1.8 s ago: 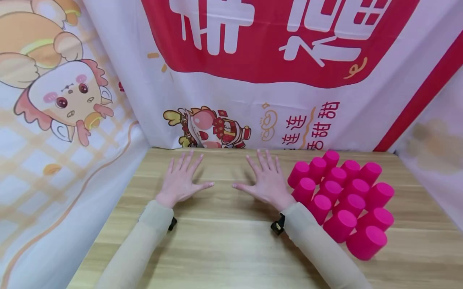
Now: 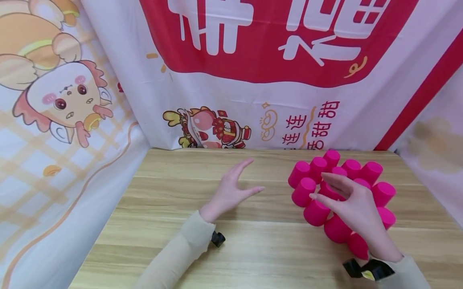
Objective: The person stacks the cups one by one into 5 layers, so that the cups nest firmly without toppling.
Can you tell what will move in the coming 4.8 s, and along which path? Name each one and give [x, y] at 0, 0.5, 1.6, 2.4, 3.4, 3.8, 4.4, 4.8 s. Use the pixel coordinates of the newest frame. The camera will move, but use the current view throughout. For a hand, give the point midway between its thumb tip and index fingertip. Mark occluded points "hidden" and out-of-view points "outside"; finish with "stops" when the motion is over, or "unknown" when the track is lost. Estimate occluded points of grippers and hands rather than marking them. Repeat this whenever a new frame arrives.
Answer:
pink plastic cup: [304, 192] [304, 192] [304, 191] [293, 187] [233, 170] [210, 171] [187, 171] [185, 172]
pink plastic cup: [316, 212] [316, 212] [315, 209] [314, 209] [314, 210] [313, 210] [306, 206] [291, 200]
left hand: [256, 172] [281, 179] [302, 185] [291, 183] [230, 167] [207, 168] [182, 169] [181, 170]
right hand: [315, 181] [316, 191] [314, 199] [313, 203] [313, 204] [313, 204] [308, 197] [295, 194]

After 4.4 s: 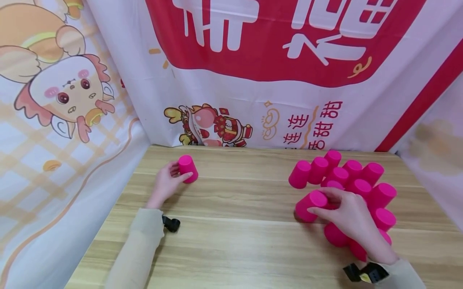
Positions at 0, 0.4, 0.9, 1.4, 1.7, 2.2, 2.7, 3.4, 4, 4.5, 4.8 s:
pink plastic cup: [310, 206] [298, 201] [274, 196] [242, 193] [228, 184] [213, 173] [204, 172] stops
left hand: [183, 166] [182, 168] [183, 165] [183, 165] [182, 165] [183, 165] [182, 165] [182, 167] [181, 165] [185, 154] [194, 155]
right hand: [309, 197] [296, 193] [273, 191] [240, 188] [226, 177] [209, 166] [198, 165] [197, 167] [198, 164] [214, 156] [230, 158]

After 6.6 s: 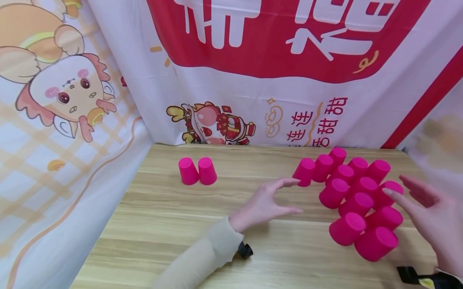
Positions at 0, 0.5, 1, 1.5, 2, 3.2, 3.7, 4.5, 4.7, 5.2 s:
pink plastic cup: [347, 229] [347, 229] [347, 229] [348, 228] [349, 226] [289, 196] [265, 184] [226, 162] [226, 164] [225, 170]
left hand: [297, 195] [323, 205] [340, 216] [348, 218] [352, 220] [287, 186] [262, 176] [221, 154] [222, 157] [222, 162]
right hand: [391, 182] [384, 204] [381, 211] stops

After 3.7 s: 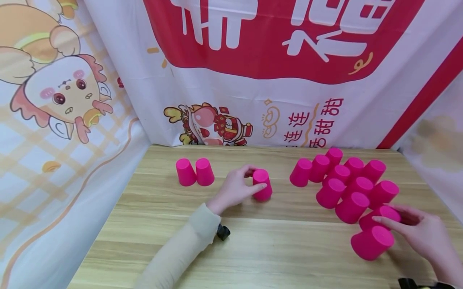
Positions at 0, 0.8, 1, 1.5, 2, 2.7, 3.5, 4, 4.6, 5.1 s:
pink plastic cup: [262, 185] [224, 162] [223, 165] [222, 170] stops
pink plastic cup: [381, 218] [381, 218] [381, 219] [381, 218] [392, 217] [378, 189] [276, 193] [255, 185] [243, 173] [240, 171]
left hand: [260, 176] [219, 154] [219, 157] [220, 163] [219, 163] [220, 164] [220, 164] [220, 164] [220, 165] [219, 159]
right hand: [380, 210] [380, 210] [381, 210] [380, 211] [388, 209] [380, 178] [273, 184] [251, 178] [238, 165] [234, 164]

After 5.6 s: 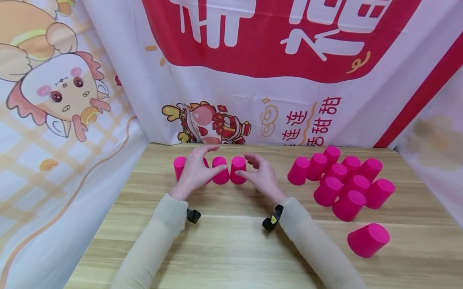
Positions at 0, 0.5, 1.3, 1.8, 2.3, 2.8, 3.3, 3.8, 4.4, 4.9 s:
pink plastic cup: [328, 191] [328, 191] [328, 191] [328, 191] [328, 191] [328, 191] [320, 196] [314, 199] stops
left hand: [220, 155] [230, 158] [257, 174] [272, 185] [275, 184] [278, 177] [290, 164] [295, 162] [301, 159] [304, 164]
right hand: [237, 162] [252, 160] [290, 171] [314, 176] [327, 177] [325, 180] [318, 186] [312, 191] stops

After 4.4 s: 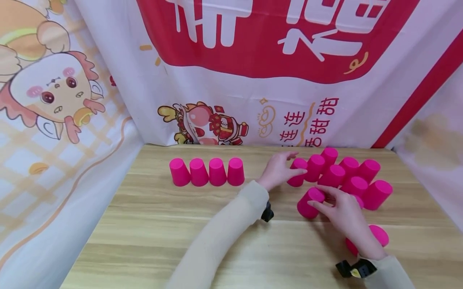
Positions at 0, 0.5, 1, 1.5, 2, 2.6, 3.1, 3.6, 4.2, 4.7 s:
pink plastic cup: [310, 203] [310, 202] [309, 202] [310, 202] [309, 202] [309, 202] [309, 202] [308, 203] [308, 203] [296, 198]
pink plastic cup: [297, 172] [298, 173] [291, 166] [274, 160] [259, 163] [253, 171] stops
left hand: [298, 160] [301, 165] [292, 157] [274, 151] [260, 155] [256, 163] [255, 164] [255, 164] [257, 161] [253, 170]
right hand: [308, 193] [308, 194] [308, 193] [308, 193] [308, 193] [308, 192] [308, 193] [308, 193] [308, 193] [296, 187]

